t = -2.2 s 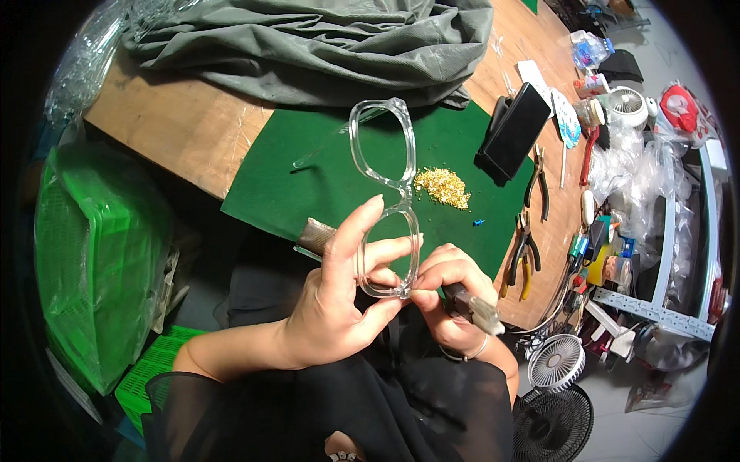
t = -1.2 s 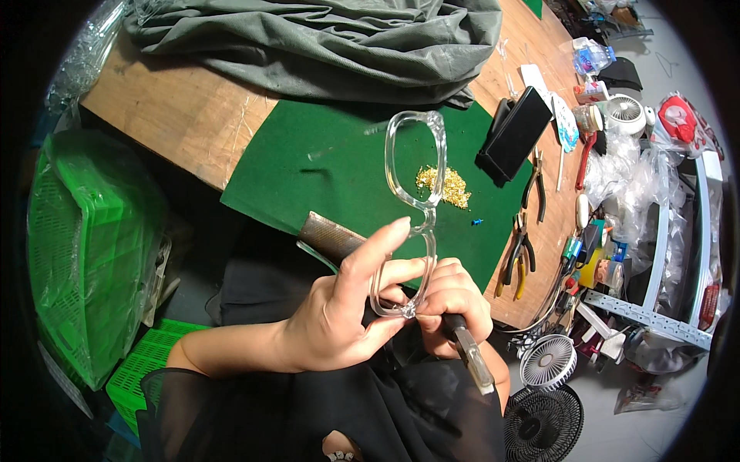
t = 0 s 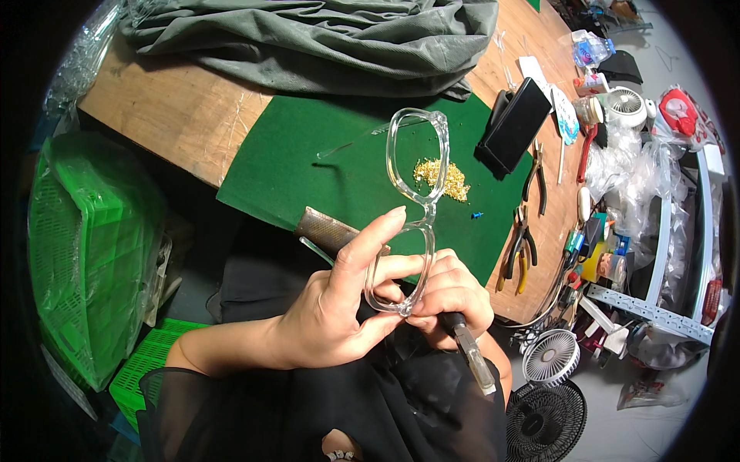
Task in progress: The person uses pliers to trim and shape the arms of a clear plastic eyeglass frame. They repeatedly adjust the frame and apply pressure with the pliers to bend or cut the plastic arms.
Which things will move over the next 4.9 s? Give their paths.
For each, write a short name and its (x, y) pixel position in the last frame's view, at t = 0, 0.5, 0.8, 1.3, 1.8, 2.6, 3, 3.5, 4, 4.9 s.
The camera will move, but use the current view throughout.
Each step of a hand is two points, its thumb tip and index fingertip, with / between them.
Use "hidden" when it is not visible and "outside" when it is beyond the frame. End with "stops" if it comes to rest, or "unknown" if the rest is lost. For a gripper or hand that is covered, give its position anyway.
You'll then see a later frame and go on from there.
clear plastic eyeglass frame: (428, 208) (424, 213) (429, 224) (442, 236) (421, 196) (420, 199) (422, 197) (421, 195) (407, 180) (421, 203)
black-handled pliers with white padded jaws: (461, 335) (432, 313) (426, 316) (422, 315) (430, 315) (435, 315) (430, 317) (429, 309) (440, 230) (461, 332)
left hand: (392, 314)/(389, 207) (408, 350)/(379, 199) (409, 353)/(389, 220) (406, 330)/(396, 232) (401, 310)/(378, 189) (397, 314)/(386, 193) (392, 315)/(389, 196) (395, 304)/(388, 193) (390, 292)/(357, 166) (398, 307)/(391, 201)
right hand: (395, 319)/(414, 307) (419, 319)/(422, 294) (415, 325)/(415, 297) (413, 322)/(421, 306) (409, 333)/(410, 314) (415, 331)/(428, 314) (408, 337)/(413, 315) (406, 329)/(422, 310) (433, 243)/(442, 232) (401, 302)/(420, 298)

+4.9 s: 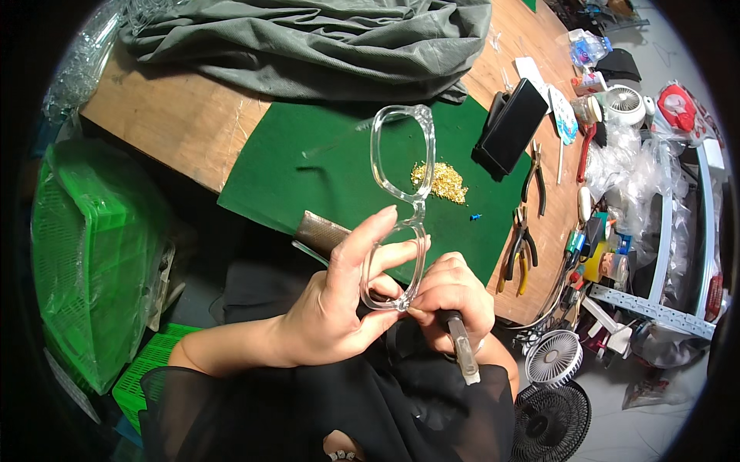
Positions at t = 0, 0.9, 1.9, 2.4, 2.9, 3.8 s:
clear plastic eyeglass frame: (416, 207) (435, 226) (432, 225) (430, 226) (434, 239) (456, 264)
black-handled pliers with white padded jaws: (458, 334) (470, 328) (463, 332) (479, 329) (433, 322) (438, 325)
left hand: (395, 309)/(385, 205) (405, 326)/(408, 236) (402, 322)/(402, 231) (398, 328)/(392, 219) (405, 355)/(402, 240) (413, 354)/(422, 278)
right hand: (399, 304)/(417, 300) (401, 320)/(418, 312) (398, 319)/(416, 311) (419, 320)/(430, 299) (426, 331)/(419, 305) (433, 328)/(429, 306)

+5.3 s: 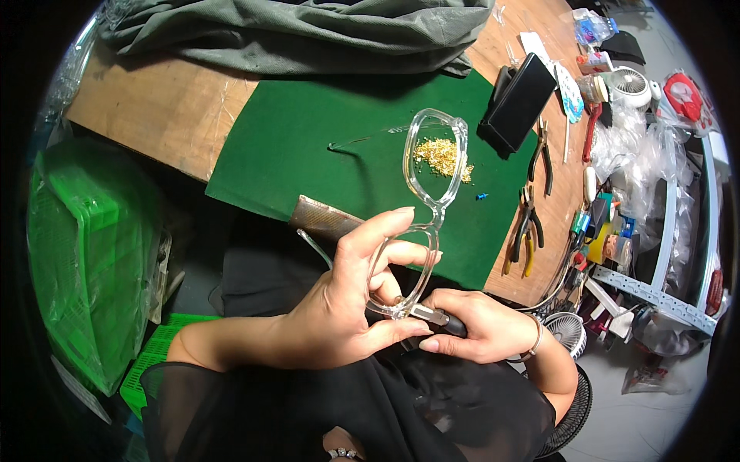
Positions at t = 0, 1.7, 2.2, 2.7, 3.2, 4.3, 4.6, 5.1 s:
clear plastic eyeglass frame: (437, 213) (340, 217) (337, 229) (338, 255) (387, 182) (461, 271) (457, 270) (434, 201)
black-handled pliers with white padded jaws: (445, 321) (412, 332) (409, 328) (404, 326) (439, 296) (428, 312) (425, 311) (432, 313)
left hand: (414, 334)/(405, 210) (386, 282)/(366, 249) (377, 279)/(383, 254) (369, 281)/(397, 258) (375, 297)/(339, 172) (407, 340)/(434, 274) (403, 339)/(432, 272) (399, 317)/(388, 184)
right hand: (423, 351)/(423, 323) (396, 358)/(381, 369) (392, 355)/(385, 366) (382, 346)/(384, 366) (422, 312)/(429, 289) (425, 310)/(424, 285) (431, 300)/(428, 290) (409, 345)/(405, 323)

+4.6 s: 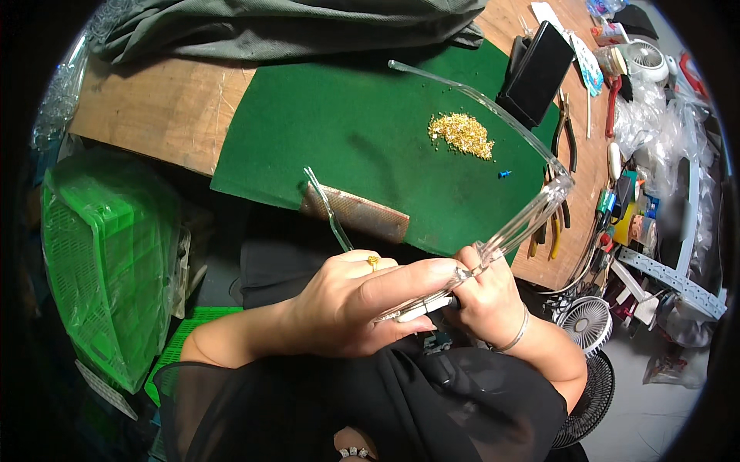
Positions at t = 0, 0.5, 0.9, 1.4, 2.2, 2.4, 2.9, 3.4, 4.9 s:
clear plastic eyeglass frame: (479, 256) (449, 180) (444, 177) (431, 158) (306, 122) (324, 112) (311, 209) (387, 253) (398, 287)
black-handled pliers with white padded jaws: (446, 299) (453, 302) (456, 305) (450, 292) (453, 231) (421, 177) (444, 165) (466, 161) (510, 254)
left hand: (422, 331)/(449, 261) (416, 309)/(395, 164) (418, 311)/(397, 168) (406, 298)/(365, 140) (317, 275)/(221, 120) (346, 260)/(244, 110) (271, 199)/(313, 243) (392, 278)/(403, 218) (411, 324)/(426, 269)
right hand: (453, 287)/(449, 277) (428, 337)/(425, 313) (435, 337)/(433, 312) (426, 328)/(444, 299) (444, 233)/(445, 211) (440, 192)/(434, 145) (440, 176)/(448, 167) (451, 176)/(456, 170) (458, 279)/(453, 261)

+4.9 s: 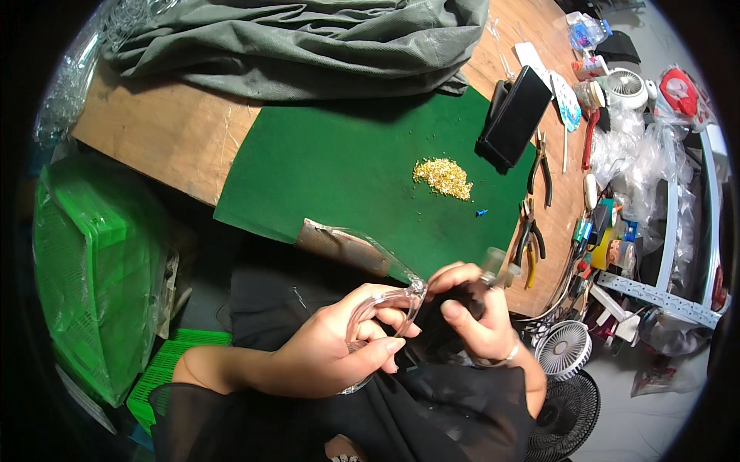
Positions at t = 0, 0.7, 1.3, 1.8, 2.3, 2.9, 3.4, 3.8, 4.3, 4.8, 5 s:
clear plastic eyeglass frame: (385, 314) (386, 314) (385, 310) (384, 310) (385, 309) (345, 301) (375, 297) (389, 314) (411, 333) (406, 338) (401, 339)
black-handled pliers with white padded jaws: (483, 284) (447, 323) (452, 319) (453, 319) (450, 311) (447, 229) (426, 214) (484, 302) (492, 339) (492, 348) (487, 345)
left hand: (396, 346)/(409, 299) (400, 341)/(408, 307) (399, 338)/(403, 306) (401, 337)/(403, 306) (404, 334)/(407, 299) (363, 336)/(372, 276) (390, 327)/(399, 272) (400, 345)/(410, 295) (411, 367)/(425, 317) (406, 375)/(426, 324) (405, 375)/(424, 325)
right hand: (437, 307)/(433, 291) (424, 347)/(432, 339) (428, 341)/(422, 330) (425, 341)/(436, 334) (427, 329)/(445, 318) (439, 242)/(444, 231) (419, 225)/(427, 215) (425, 290)/(436, 289) (430, 323)/(443, 314) (422, 329)/(441, 321) (421, 331)/(439, 320)

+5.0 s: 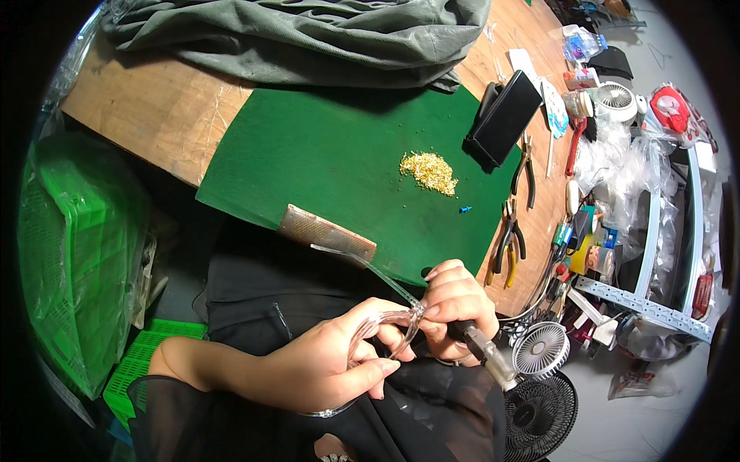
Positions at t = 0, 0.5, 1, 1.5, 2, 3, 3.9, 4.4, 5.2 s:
clear plastic eyeglass frame: (385, 330) (381, 332) (380, 332) (379, 330) (377, 329) (364, 324) (358, 336) (362, 349) (327, 337)
black-handled pliers with white padded jaws: (474, 338) (461, 347) (475, 337) (465, 341) (469, 335) (424, 337) (421, 323) (415, 330) (417, 271)
left hand: (389, 368)/(408, 317) (381, 369)/(402, 319) (381, 370)/(404, 322) (385, 368)/(402, 316) (377, 368)/(401, 319) (373, 358)/(387, 324) (362, 363)/(379, 331) (352, 364)/(380, 343) (338, 373)/(366, 324)
right hand: (407, 322)/(426, 311) (403, 327)/(417, 316) (403, 332)/(422, 312) (402, 322)/(419, 316) (404, 321)/(420, 315) (402, 357)/(397, 342) (413, 331)/(411, 302) (407, 333)/(408, 308) (402, 284)/(408, 270)

